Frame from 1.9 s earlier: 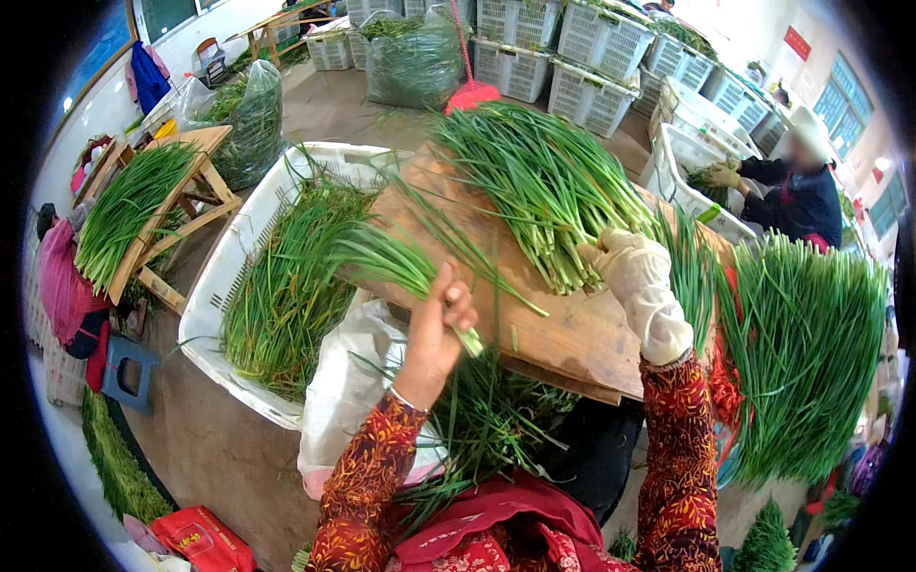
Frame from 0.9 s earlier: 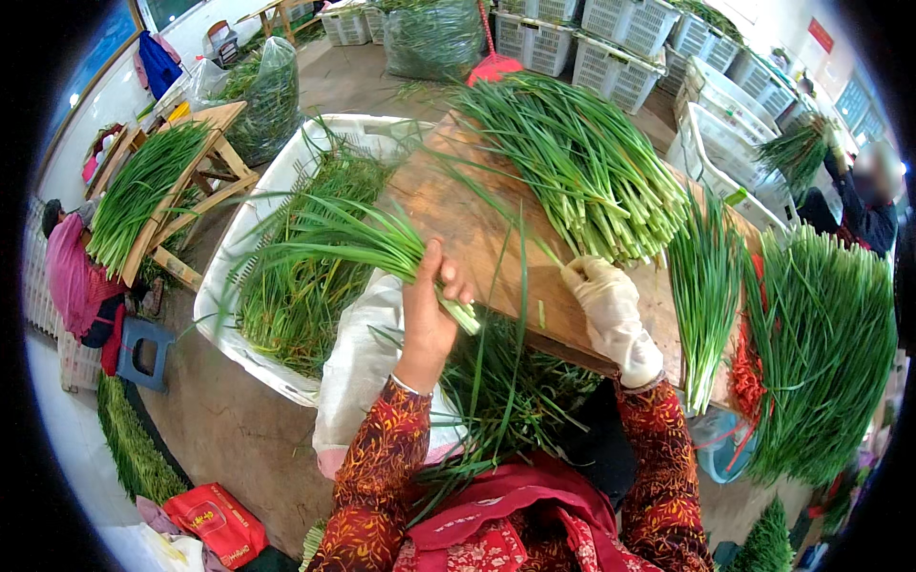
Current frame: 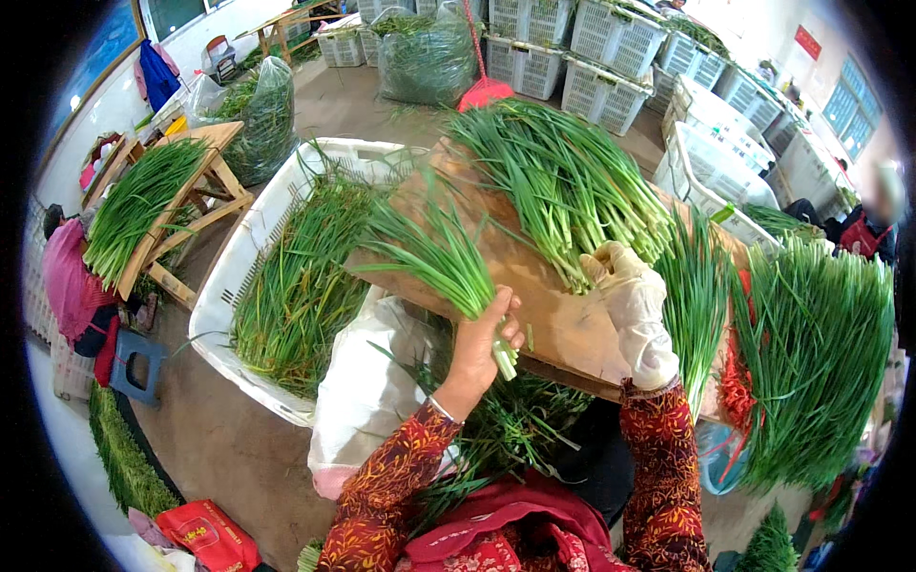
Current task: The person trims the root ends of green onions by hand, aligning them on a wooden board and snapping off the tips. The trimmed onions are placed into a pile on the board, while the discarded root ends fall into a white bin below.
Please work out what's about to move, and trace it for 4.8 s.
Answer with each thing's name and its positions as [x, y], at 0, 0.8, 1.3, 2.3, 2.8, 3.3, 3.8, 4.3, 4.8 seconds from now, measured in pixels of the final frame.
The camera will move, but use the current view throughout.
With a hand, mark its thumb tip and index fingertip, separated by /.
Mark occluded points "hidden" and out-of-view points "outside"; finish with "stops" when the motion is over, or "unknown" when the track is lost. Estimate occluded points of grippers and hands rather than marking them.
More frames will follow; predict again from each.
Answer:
thick bunch of green onions: [451, 267] [433, 271] [446, 271] [439, 274] [447, 279] [454, 277] [442, 273] [413, 272] [395, 241]
left hand: [506, 294]/[507, 293] [491, 306]/[490, 302] [502, 309]/[506, 308] [490, 321]/[497, 316] [504, 334]/[499, 328] [498, 322]/[507, 324] [486, 318]/[491, 317] [455, 302]/[462, 298] [450, 258]/[466, 255]
right hand: [586, 258]/[599, 264] [559, 289]/[570, 288] [535, 314]/[528, 316] [549, 315]/[545, 313] [521, 292]/[522, 290] [507, 356]/[511, 342] [577, 321]/[579, 321] [576, 342]/[564, 345] [543, 260]/[561, 251]

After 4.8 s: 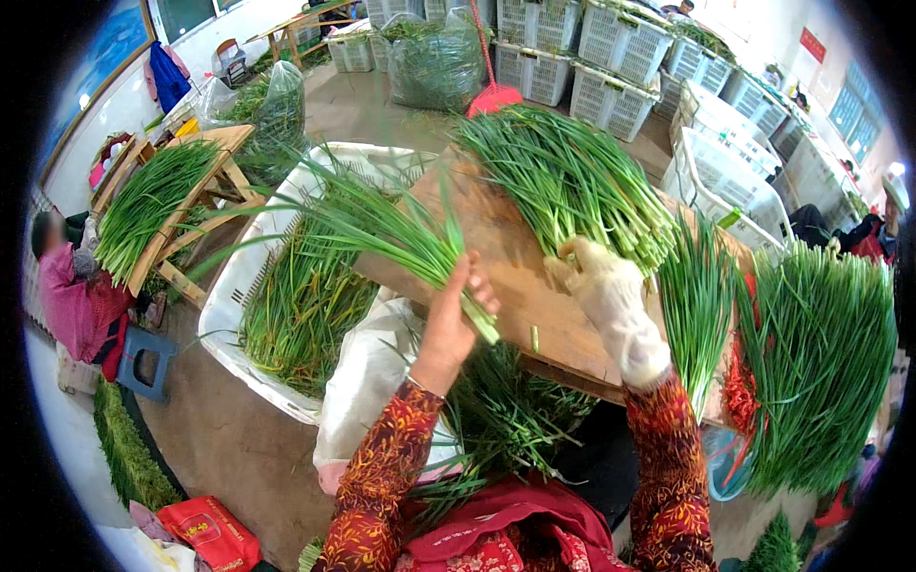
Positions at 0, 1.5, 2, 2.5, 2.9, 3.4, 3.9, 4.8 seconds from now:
thick bunch of green onions: [408, 243] [480, 262] [363, 214] [469, 257] [475, 269] [462, 272] [422, 269] [438, 271]
left hand: [461, 261]/[476, 258] [523, 295]/[528, 298] [421, 232]/[431, 217] [523, 287]/[530, 285] [519, 303]/[530, 291] [518, 307]/[518, 298] [484, 274]/[489, 264] [492, 295]/[502, 287]
right hand: [552, 264]/[569, 255] [573, 292]/[561, 303] [543, 399]/[531, 386] [549, 304]/[553, 306] [545, 325]/[537, 345] [536, 323]/[543, 313] [557, 251]/[581, 256] [522, 334]/[526, 327]

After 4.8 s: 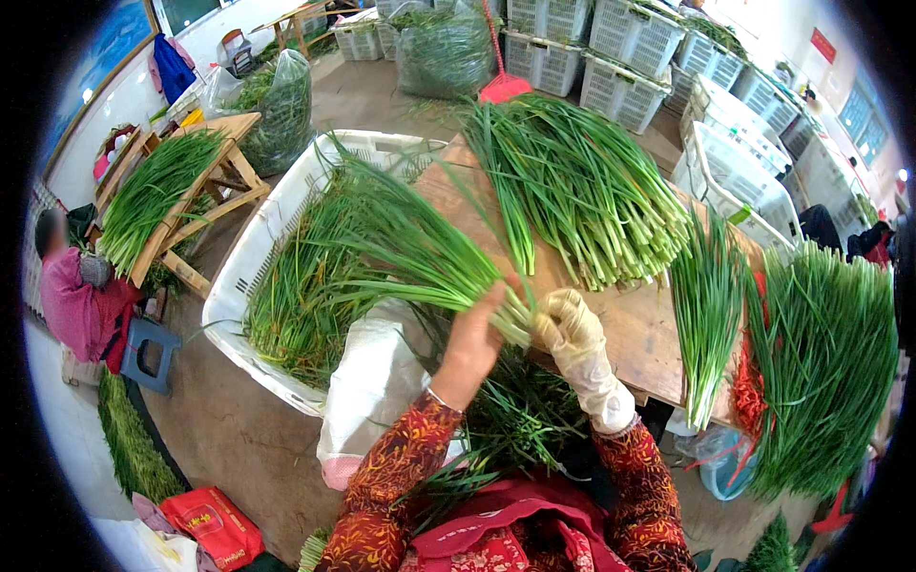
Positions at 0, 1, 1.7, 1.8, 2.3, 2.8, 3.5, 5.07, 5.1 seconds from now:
thick bunch of green onions: [444, 262] [471, 252] [410, 260] [431, 261] [471, 275] [468, 268] [424, 261] [524, 324] [534, 325]
left hand: [499, 287]/[509, 278] [525, 285]/[523, 282] [478, 279]/[481, 271] [501, 292]/[501, 282] [544, 311]/[544, 305] [538, 318]/[536, 309] [497, 286]/[498, 274] [598, 389]/[605, 381] [600, 393]/[606, 386]
right hand: [530, 327]/[534, 320] [537, 305]/[546, 299] [542, 299]/[561, 294] [541, 297]/[561, 296] [563, 322]/[568, 316] [552, 314]/[558, 303] [550, 417]/[552, 413] [651, 390]/[641, 372] [642, 397]/[637, 381]

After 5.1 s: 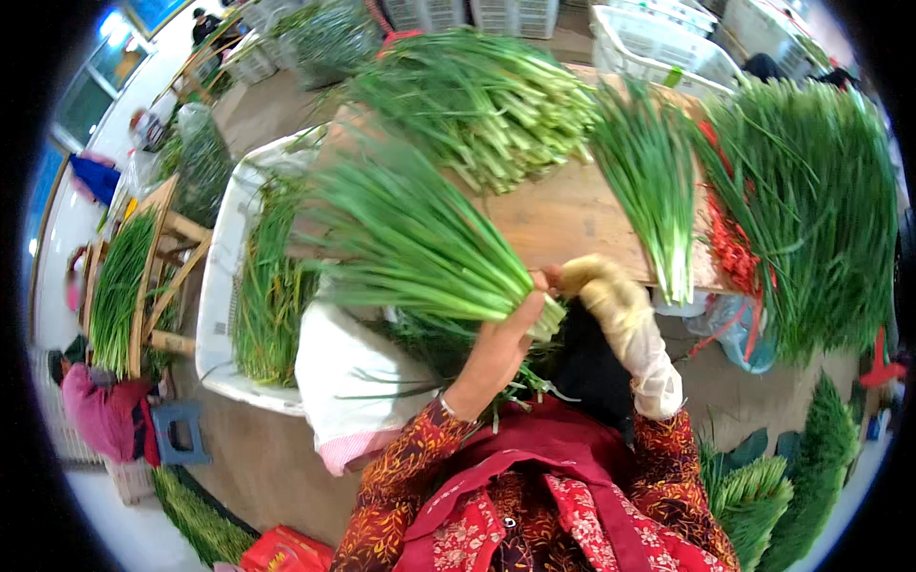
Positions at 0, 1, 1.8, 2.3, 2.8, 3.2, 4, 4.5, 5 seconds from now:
thick bunch of green onions: [437, 250] [625, 182] [650, 185] [633, 207] [642, 205] [645, 187] stops
left hand: [535, 296]/[542, 286] [597, 173]/[575, 156] [668, 228]/[673, 184] [646, 204]/[652, 180] [674, 245]/[681, 212] [652, 217]/[656, 180] [539, 276]/[547, 245] [433, 230]/[443, 218] [409, 218]/[426, 209]
right hand: [581, 285]/[573, 270] [629, 258]/[615, 282] [634, 281]/[623, 298] [654, 337]/[643, 342] [681, 299]/[680, 286] [701, 307]/[695, 299] [571, 274]/[562, 264] [479, 195]/[494, 193] [445, 202]/[464, 197]

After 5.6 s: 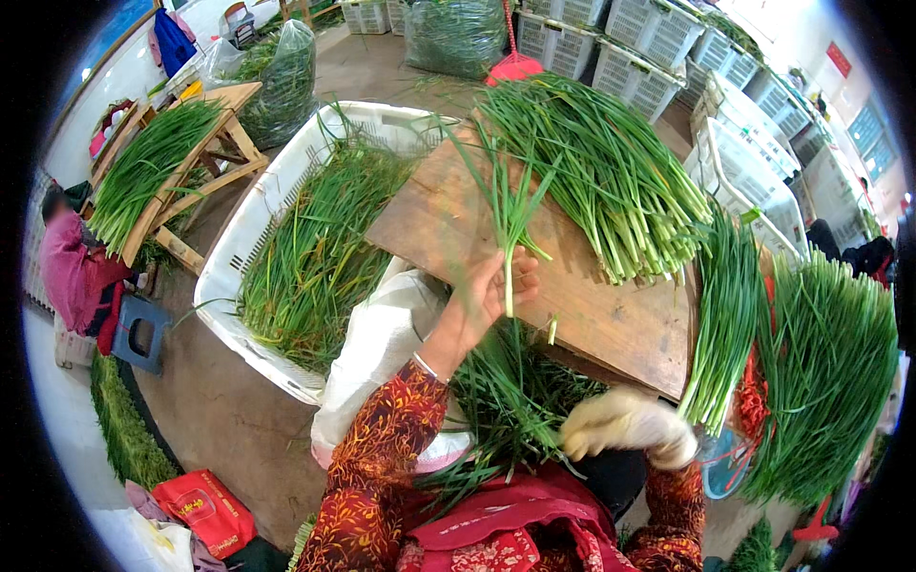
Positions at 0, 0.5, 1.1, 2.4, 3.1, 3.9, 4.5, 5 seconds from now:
thin bunch of green onions: [508, 222] [450, 177] [485, 209] [480, 196] [519, 223] [521, 219] [537, 245] [413, 168]
left hand: [503, 255]/[522, 251] [465, 223]/[468, 204] [495, 253]/[510, 253] [514, 243]/[526, 244] [549, 263]/[551, 266] [545, 283]/[545, 286] [545, 275]/[557, 277] [440, 174]/[452, 179]
right hand: [573, 443]/[568, 444] [544, 252]/[554, 245] [568, 307]/[559, 320] [570, 250]/[587, 249] [560, 288]/[558, 289] [539, 260]/[544, 249] [571, 271]/[570, 263] [527, 451]/[516, 444]

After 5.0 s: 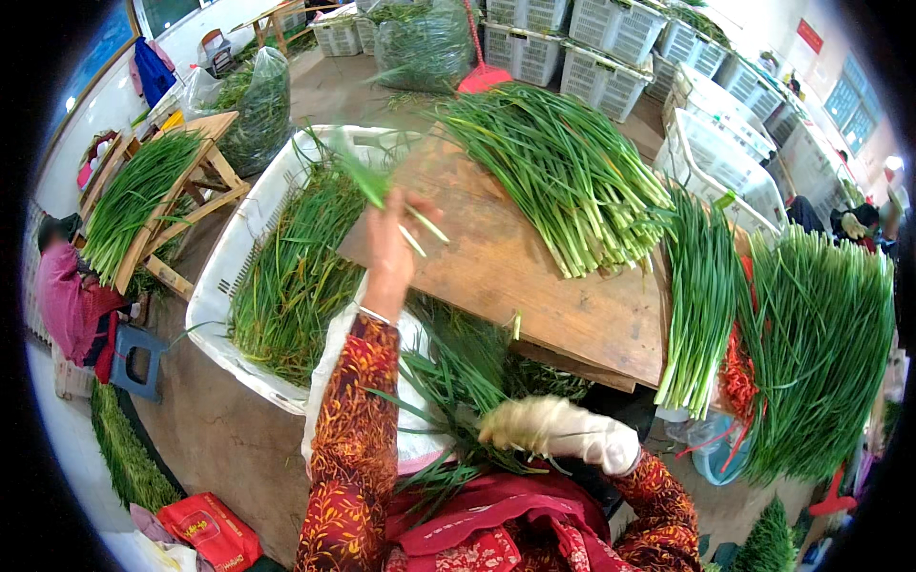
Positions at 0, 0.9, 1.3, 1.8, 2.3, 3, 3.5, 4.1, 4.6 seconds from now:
thin bunch of green onions: [372, 186] [485, 234] [475, 235] [457, 230] [345, 188] [484, 238] [445, 230] [443, 246] [464, 234]
left hand: [397, 189]/[409, 193] [522, 271]/[521, 277] [511, 267]/[521, 271] [496, 258]/[509, 264] [385, 204]/[399, 203] [520, 268]/[530, 262] [482, 259]/[497, 256] [503, 270]/[510, 270] [508, 272]/[515, 276]
right hand: [503, 446]/[493, 440] [528, 299]/[541, 299] [535, 279]/[530, 280] [545, 275]/[538, 275] [522, 424]/[514, 405] [537, 301]/[538, 304] [540, 276]/[543, 269] [552, 280]/[550, 285] [528, 262]/[525, 254]

